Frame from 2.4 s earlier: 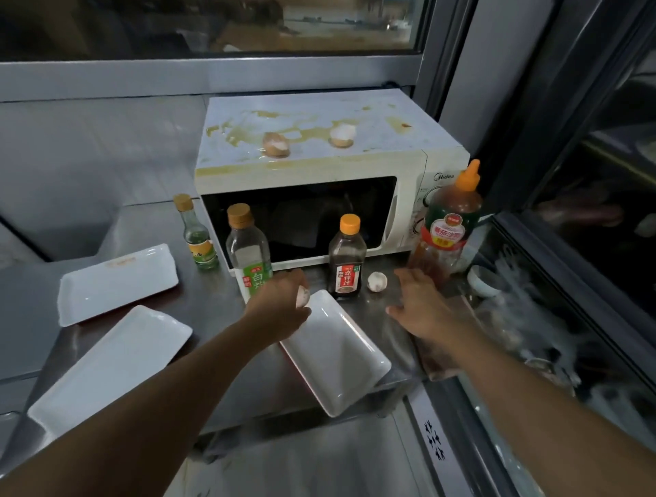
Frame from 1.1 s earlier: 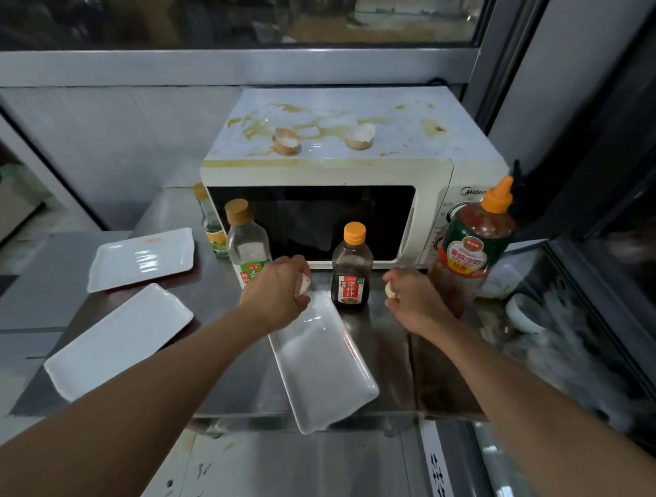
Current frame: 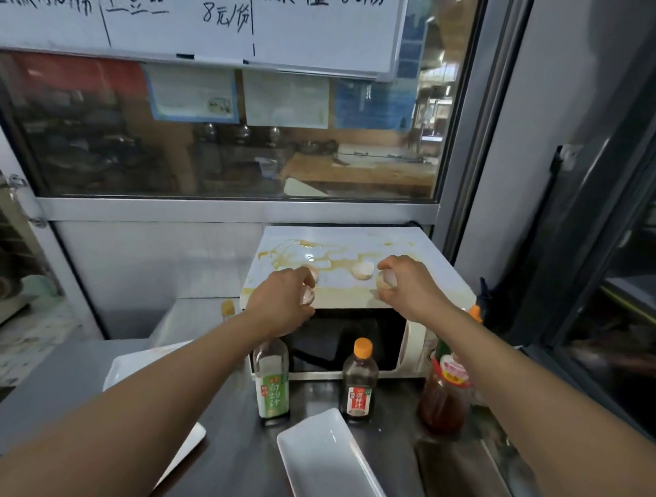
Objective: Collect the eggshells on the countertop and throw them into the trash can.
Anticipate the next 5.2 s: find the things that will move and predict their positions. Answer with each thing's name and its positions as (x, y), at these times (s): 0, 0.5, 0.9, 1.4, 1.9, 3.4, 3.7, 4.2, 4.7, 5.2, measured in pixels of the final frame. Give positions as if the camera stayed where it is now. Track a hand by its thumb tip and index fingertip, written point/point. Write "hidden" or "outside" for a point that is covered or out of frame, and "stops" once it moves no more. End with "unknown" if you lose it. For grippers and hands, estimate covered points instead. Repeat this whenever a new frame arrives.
eggshell half: (308, 295) (297, 264) (296, 261) (293, 264) (308, 263) (306, 272) (306, 273) (319, 268) (345, 278) (349, 319)
eggshell half: (387, 278) (360, 259) (357, 267) (356, 269) (355, 259) (353, 261) (354, 263) (370, 259) (402, 266) (417, 334)
brown eggshell half: (312, 275) (312, 275) (312, 275) (312, 275) (312, 275) (311, 280) (311, 279) (324, 274) (351, 285) (353, 331)
left hand: (312, 306)/(312, 281) (303, 270)/(299, 253) (301, 266)/(298, 252) (297, 271)/(297, 254) (313, 264)/(313, 251) (318, 287)/(312, 262) (316, 285)/(312, 264) (331, 280)/(323, 263) (359, 295)/(351, 271) (356, 346)/(360, 316)
right hand: (376, 289)/(379, 262) (356, 263)/(352, 249) (354, 273)/(352, 260) (354, 275)/(351, 263) (351, 260)/(349, 246) (347, 264)/(345, 248) (348, 266)/(346, 250) (358, 266)/(360, 249) (385, 273)/(390, 249) (397, 337)/(409, 310)

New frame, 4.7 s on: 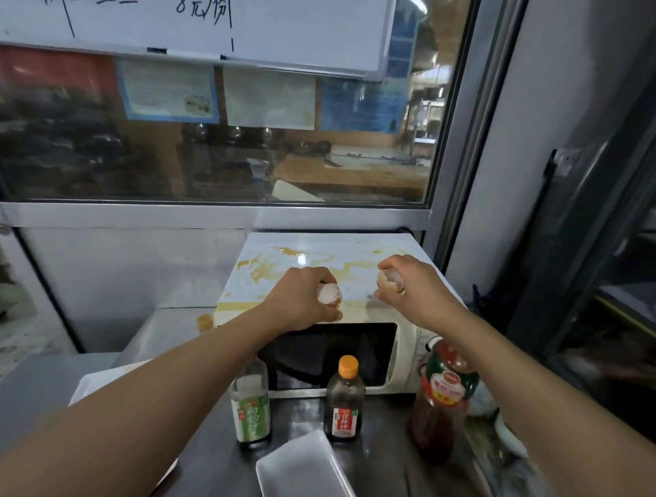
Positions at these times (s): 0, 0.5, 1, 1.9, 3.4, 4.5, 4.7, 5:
eggshell half: (328, 293) (329, 343) outside hidden hidden hidden hidden hidden
eggshell half: (390, 280) (404, 361) outside hidden hidden hidden hidden hidden
brown eggshell half: (334, 301) (321, 362) outside hidden hidden hidden hidden hidden
left hand: (342, 313)/(335, 285) (336, 374)/(341, 339) outside unknown
right hand: (371, 288)/(377, 261) (381, 365)/(395, 333) outside unknown

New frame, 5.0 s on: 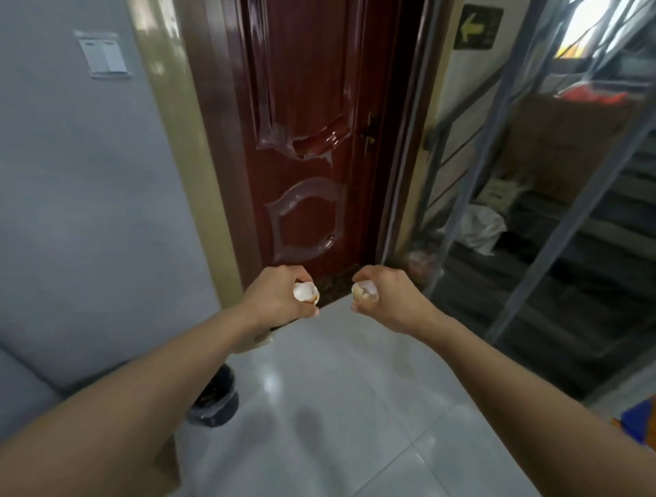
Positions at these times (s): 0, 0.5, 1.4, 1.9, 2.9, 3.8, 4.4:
eggshell half: (304, 292) (283, 238) (209, 212) (191, 249) (181, 314) (207, 392) hidden
eggshell half: (365, 291) (326, 226) (232, 192) (203, 227) (180, 292) (205, 377) hidden
brown eggshell half: (312, 299) (288, 242) (214, 213) (197, 248) (185, 311) (210, 389) hidden
left hand: (321, 312)/(315, 289) (297, 250)/(288, 237) (224, 212)/(204, 208) (206, 246)/(186, 246) (190, 303)/(171, 314) (215, 384)/(199, 393) (216, 389)/(199, 397)
right hand: (350, 302)/(353, 277) (317, 240)/(314, 221) (235, 201)/(222, 193) (211, 235)/(191, 231) (190, 295)/(172, 298) (213, 379)/(197, 382) (216, 383)/(197, 388)

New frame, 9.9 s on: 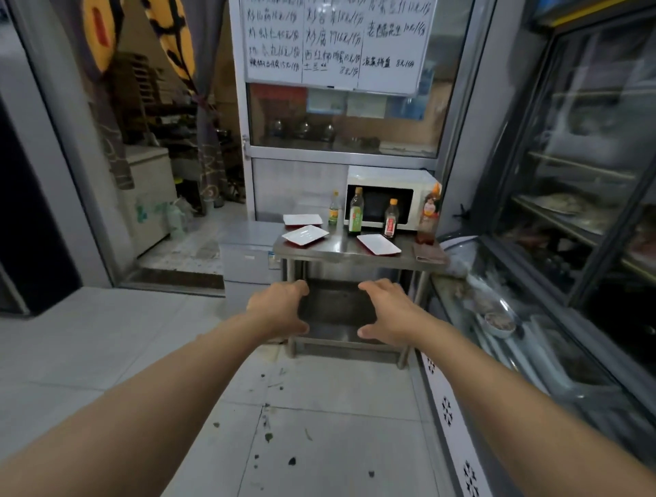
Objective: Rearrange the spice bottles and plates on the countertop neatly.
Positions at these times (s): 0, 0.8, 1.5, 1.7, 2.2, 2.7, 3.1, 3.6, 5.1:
small dark sauce bottle with orange cap: (391, 219) (391, 219) (391, 219) (391, 219) (391, 219) (391, 219) (391, 219) (391, 218) (357, 183)
large ketchup squeeze bottle: (428, 215) (428, 215) (428, 215) (428, 215) (428, 215) (428, 215) (431, 213) (429, 203) (387, 173)
left hand: (308, 326)/(308, 290) (327, 235)/(325, 221) (350, 209)/(349, 198) (359, 207)/(359, 197) (386, 207)/(386, 198) (388, 212)/(385, 202) (386, 216)/(383, 207) (392, 218)/(389, 211) (360, 183)/(353, 175)
right hand: (357, 330)/(359, 280) (356, 237)/(359, 217) (373, 212)/(380, 198) (382, 212)/(391, 199) (415, 205)/(428, 194) (423, 209)/(448, 200) (421, 212)/(440, 207) (420, 203)/(437, 198) (378, 171)/(394, 165)

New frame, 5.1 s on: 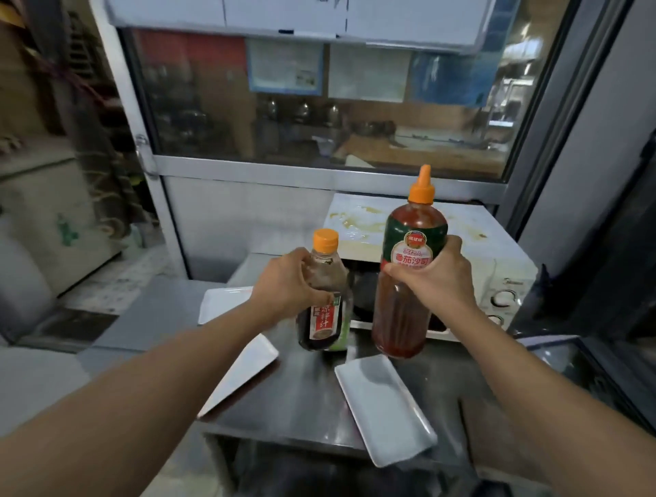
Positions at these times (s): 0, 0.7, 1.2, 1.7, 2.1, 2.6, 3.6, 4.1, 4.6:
small dark sauce bottle with orange cap: (322, 293) (77, 320) (129, 256) (192, 217) (226, 209) (254, 218) (270, 226) (270, 227) (274, 231)
large ketchup squeeze bottle: (409, 268) (201, 272) (207, 226) (249, 198) (271, 195) (298, 215) (314, 230) (315, 231) (327, 236)
left hand: (331, 296)/(315, 267) (92, 319)/(67, 286) (139, 256)/(127, 231) (196, 218)/(190, 200) (228, 209)/(227, 196) (254, 220)/(256, 206) (269, 229)/(273, 216) (270, 229)/(273, 217) (273, 234)/(274, 222)
right hand: (384, 264)/(429, 242) (157, 266)/(230, 236) (177, 218)/(228, 197) (228, 192)/(265, 177) (255, 189)/(285, 179) (283, 210)/(313, 201) (301, 228)/(326, 219) (299, 243)/(323, 236) (305, 251)/(327, 255)

